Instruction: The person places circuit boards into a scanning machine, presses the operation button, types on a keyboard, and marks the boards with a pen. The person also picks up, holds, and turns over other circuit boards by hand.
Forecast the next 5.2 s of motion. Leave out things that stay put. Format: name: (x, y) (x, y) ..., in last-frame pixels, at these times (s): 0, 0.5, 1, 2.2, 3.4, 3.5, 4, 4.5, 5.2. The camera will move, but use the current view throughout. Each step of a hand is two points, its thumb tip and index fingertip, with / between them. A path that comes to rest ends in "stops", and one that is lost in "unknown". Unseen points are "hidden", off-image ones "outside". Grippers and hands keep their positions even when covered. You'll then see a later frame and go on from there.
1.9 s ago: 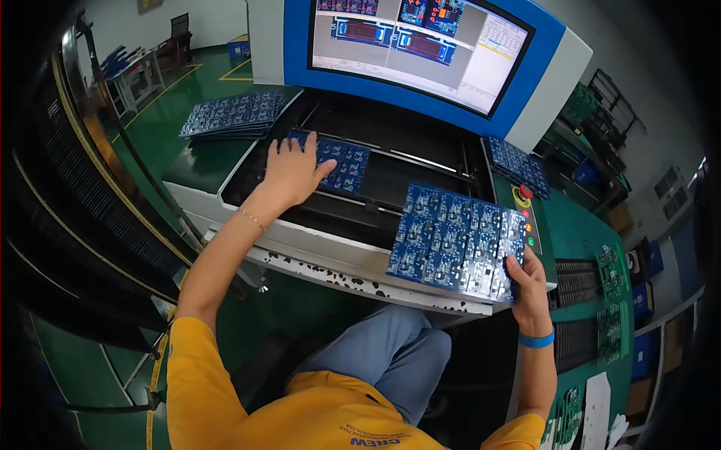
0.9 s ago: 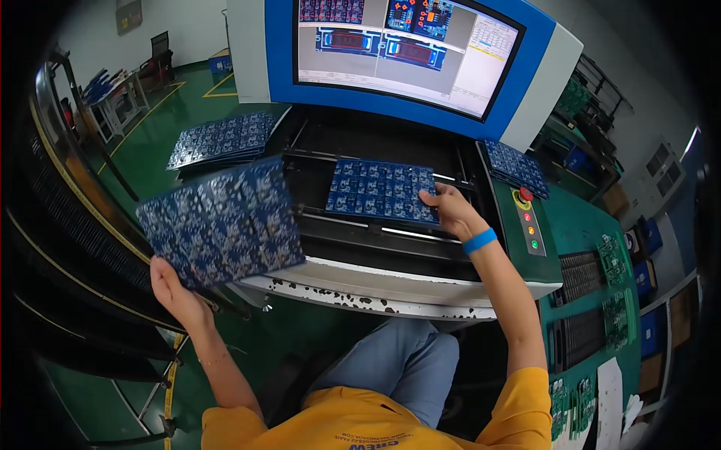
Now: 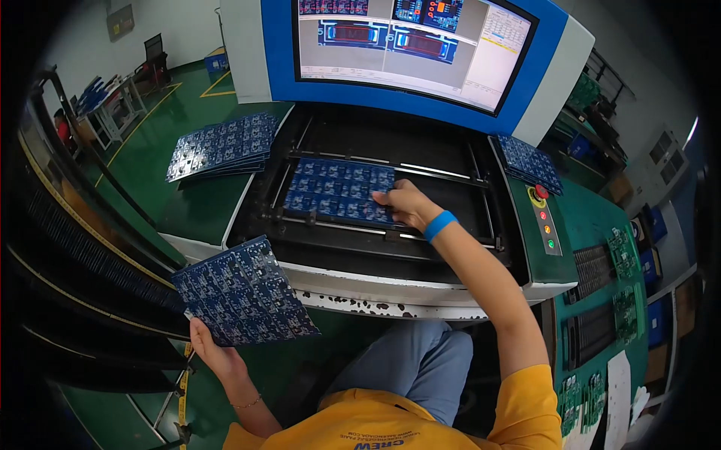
blue circuit board panel: (340, 191) (313, 153) (313, 153) (313, 153) hidden hidden hidden hidden hidden
blue circuit board panel: (246, 255) (268, 279) (378, 311) (415, 353) (417, 364) (417, 365) (416, 364) (417, 363) (407, 363)
white keyboard drawer: (355, 306) (355, 306) (355, 306) (341, 318) (368, 319) stops
right hand: (373, 194)/(383, 192) (494, 197)/(505, 183) (533, 225)/(537, 219) (456, 363)/(462, 348) (458, 373)/(465, 355) (458, 373)/(466, 355) (456, 372)/(462, 355) (457, 371)/(463, 355) (451, 368)/(455, 352)

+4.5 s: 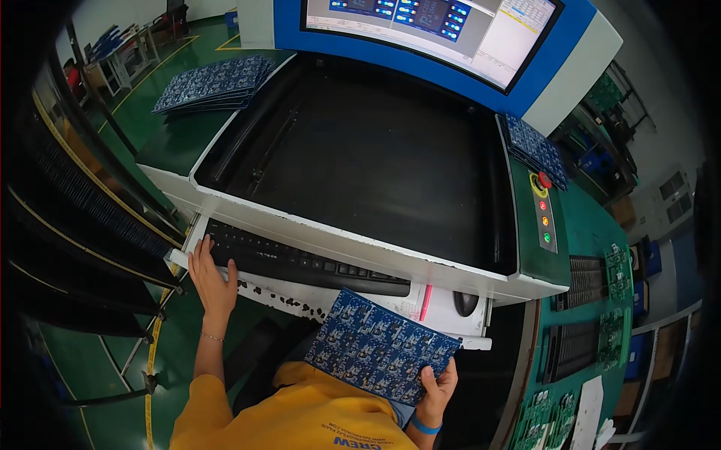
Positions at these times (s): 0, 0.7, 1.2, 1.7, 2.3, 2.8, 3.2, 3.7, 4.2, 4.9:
blue circuit board panel: (382, 348) (372, 346) (348, 328) (338, 317) (374, 335) (367, 342) (355, 338) (351, 317) (207, 200) (197, 54)
pink marker pen: (426, 303) (426, 303) (426, 303) (456, 326) (441, 358) (417, 370) (463, 374) (430, 347) (385, 296) (385, 296)
left hand: (228, 262)/(208, 238) (294, 304)/(303, 284) (304, 306)/(308, 314) (290, 298)/(298, 301) (319, 325)/(330, 328) (314, 339)/(321, 340) (305, 325)/(315, 326) (305, 340)/(300, 305) (152, 254)/(167, 227) (159, 57)/(167, 60)
right hand: (426, 366)/(433, 349) (421, 361)/(426, 344) (444, 317)/(447, 313) (462, 323)/(462, 325) (439, 358)/(447, 354) (411, 340)/(418, 352) (472, 364)/(461, 352) (431, 323)/(430, 330) (420, 323)/(416, 307) (413, 334)/(412, 324)

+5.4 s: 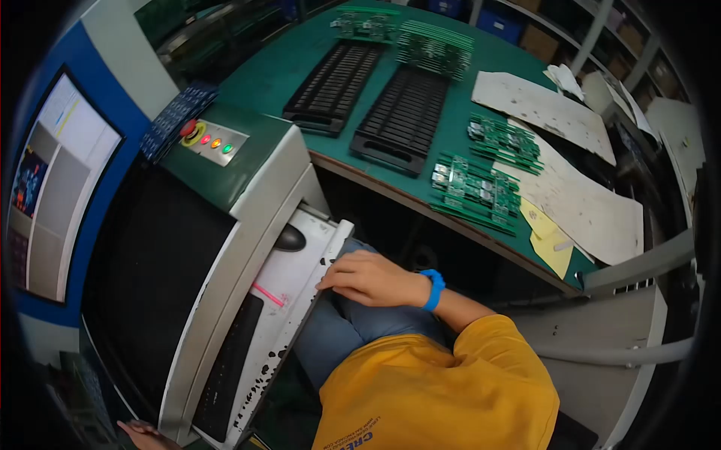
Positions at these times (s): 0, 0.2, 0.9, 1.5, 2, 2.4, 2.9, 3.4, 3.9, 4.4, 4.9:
blue circuit board panel: hidden hidden (629, 142) (606, 83) (444, 62) (363, 114) (368, 128) stops
green circuit board with connectors: (505, 141) (505, 141) (505, 141) (505, 141) (505, 141) (505, 141) (505, 141) (506, 130) (467, 236) (450, 241) (449, 239)
left hand: (119, 423)/(131, 414) (160, 377)/(184, 378) (393, 241)/(402, 265) (408, 222)/(422, 234) (358, 278)/(377, 285) (347, 291)/(368, 296) (365, 277)/(383, 286) (410, 255)/(422, 253) (437, 268)/(431, 231) (405, 268)/(392, 237) (408, 262)/(404, 228)
right hand: (341, 291)/(325, 287) (450, 225)/(438, 212) (555, 115)/(561, 101) (604, 101)/(600, 93) (510, 80)/(491, 67) (414, 118)/(394, 106) (475, 130)/(465, 96) (511, 161)/(509, 102) (480, 272)/(475, 204) (514, 231)/(516, 218) (510, 237)/(515, 222)

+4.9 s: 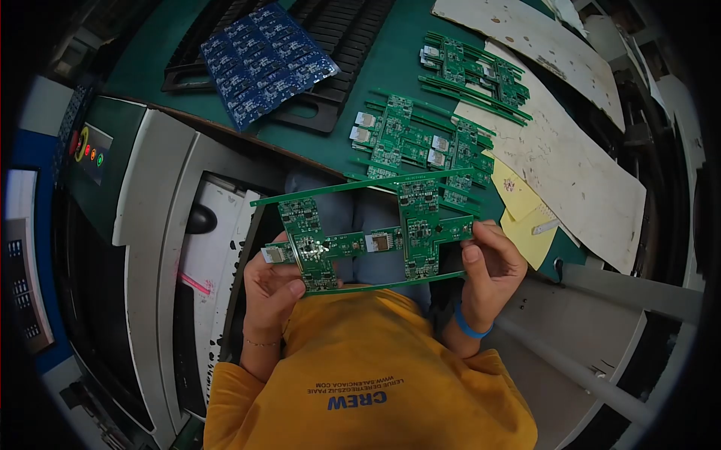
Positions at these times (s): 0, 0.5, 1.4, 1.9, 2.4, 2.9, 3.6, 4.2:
left hand: (300, 285)/(299, 225) (299, 289)/(297, 235) (300, 295)/(298, 242) (294, 288)/(283, 237) (294, 286)/(301, 244) (294, 290)/(285, 236) (295, 293)/(291, 237) (292, 286)/(282, 227)

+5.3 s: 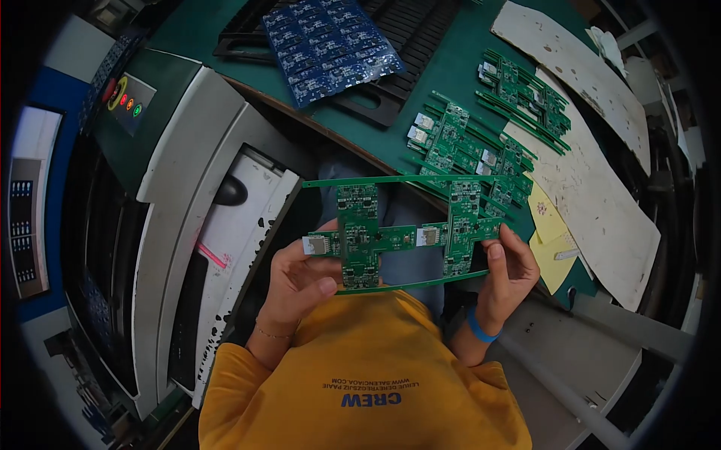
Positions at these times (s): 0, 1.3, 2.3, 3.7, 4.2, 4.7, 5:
right hand: (491, 246)/(502, 225) (498, 256)/(509, 236) (493, 251)/(505, 229) (495, 259)/(509, 238) (496, 252)/(508, 230) stops

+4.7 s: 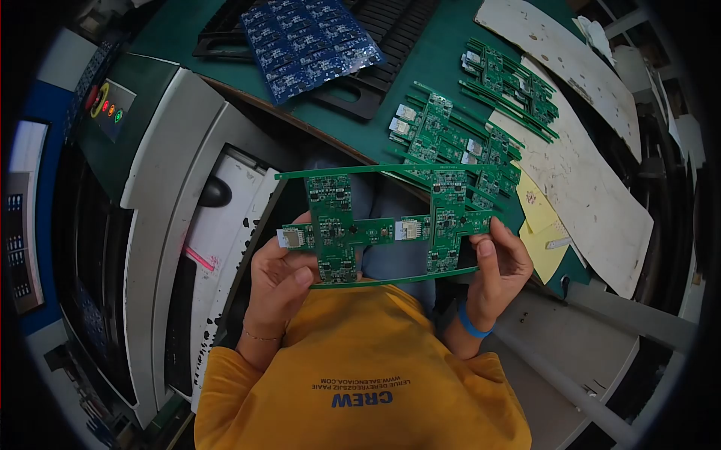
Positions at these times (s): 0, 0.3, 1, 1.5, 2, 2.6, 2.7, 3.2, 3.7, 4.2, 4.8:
green circuit board with connectors: (390, 229) (387, 230) (385, 230) (387, 230) (395, 225) (404, 208) (405, 205) (401, 203) (394, 203) stops
left hand: (309, 269)/(311, 208) (307, 266)/(312, 208) (307, 260)/(310, 204) (308, 264)/(313, 207) (309, 271)/(312, 207) (294, 277)/(313, 210) (299, 275)/(313, 210) (294, 274)/(310, 208) (284, 253)/(302, 200) (285, 248)/(303, 201) (286, 255)/(302, 203)
right hand: (482, 241)/(493, 218) (483, 246)/(494, 223) (482, 253)/(494, 229) (483, 249)/(495, 225) (493, 241)/(500, 213) (487, 245)/(502, 203) (488, 245)/(503, 203) (489, 245)/(499, 205) (489, 253)/(498, 208) stops

